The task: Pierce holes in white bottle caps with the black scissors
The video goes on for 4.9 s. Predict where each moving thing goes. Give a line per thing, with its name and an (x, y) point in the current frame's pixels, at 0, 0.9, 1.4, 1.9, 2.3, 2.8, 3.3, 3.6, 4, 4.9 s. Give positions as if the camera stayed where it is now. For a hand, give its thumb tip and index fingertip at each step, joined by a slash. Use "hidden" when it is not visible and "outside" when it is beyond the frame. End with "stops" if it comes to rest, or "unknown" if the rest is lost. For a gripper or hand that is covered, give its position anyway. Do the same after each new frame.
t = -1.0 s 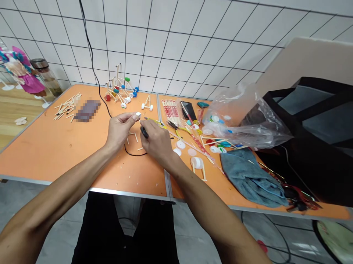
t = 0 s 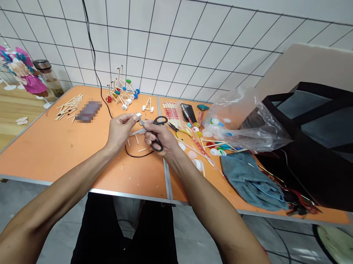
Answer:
black scissors: (151, 131) (152, 126) (143, 134) (150, 127) (154, 131) (137, 137) (134, 139) (141, 133) (151, 130) (155, 130)
white bottle cap: (138, 116) (140, 117) (140, 118) (140, 119) (141, 116) (139, 121) (138, 123) (138, 123) (138, 120) (142, 117)
left hand: (143, 113)/(139, 116) (144, 115)/(141, 117) (144, 116)/(141, 118) (145, 116)/(140, 119) (145, 115)/(142, 116) (146, 120)/(140, 121) (146, 121)/(135, 126) (144, 120)/(136, 125) (142, 116)/(137, 120) (144, 115)/(141, 118)
right hand: (139, 122)/(143, 125) (143, 125)/(142, 128) (144, 130)/(138, 130) (143, 128)/(139, 130) (142, 123)/(146, 125) (145, 132)/(139, 134) (143, 134)/(137, 137) (142, 134)/(136, 134) (139, 127)/(142, 128) (142, 124)/(145, 124)

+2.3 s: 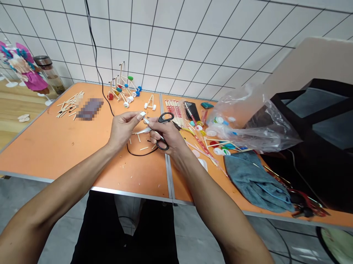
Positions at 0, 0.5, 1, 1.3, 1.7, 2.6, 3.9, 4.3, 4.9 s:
black scissors: (156, 129) (139, 136) (136, 138) (143, 132) (153, 128) (157, 128) (152, 126) (154, 129) (148, 130)
white bottle cap: (143, 114) (141, 119) (140, 122) (140, 121) (140, 118) (144, 115) stops
left hand: (148, 113)/(144, 114) (149, 118)/(142, 120) (148, 119)/(137, 124) (146, 118)/(138, 123) (144, 114)/(139, 118) (147, 113)/(143, 116) (146, 114)/(142, 120) stops
right hand: (144, 122)/(148, 124) (147, 130)/(141, 133) (144, 133)/(139, 135) (144, 133)/(137, 132) (141, 125)/(144, 126) (144, 122)/(147, 122) (143, 127)/(141, 127) (141, 122)/(145, 124) (144, 129)/(139, 128)

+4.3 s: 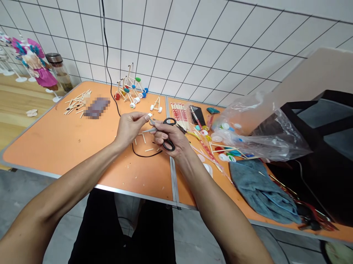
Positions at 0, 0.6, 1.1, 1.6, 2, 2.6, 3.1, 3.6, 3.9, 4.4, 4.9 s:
black scissors: (161, 131) (154, 132) (162, 127) (161, 131) (149, 135) (157, 130) (160, 131) (161, 131) (156, 130) (160, 130) (158, 124)
right hand: (148, 123)/(151, 125) (150, 130)/(145, 129) (150, 125)/(150, 127) (149, 125)/(152, 127) (151, 133)/(144, 133) (149, 129)/(147, 129) (149, 125)/(152, 126) (149, 125)/(150, 127) (149, 129)/(146, 130) (148, 123)/(152, 126) (150, 125)/(145, 125)

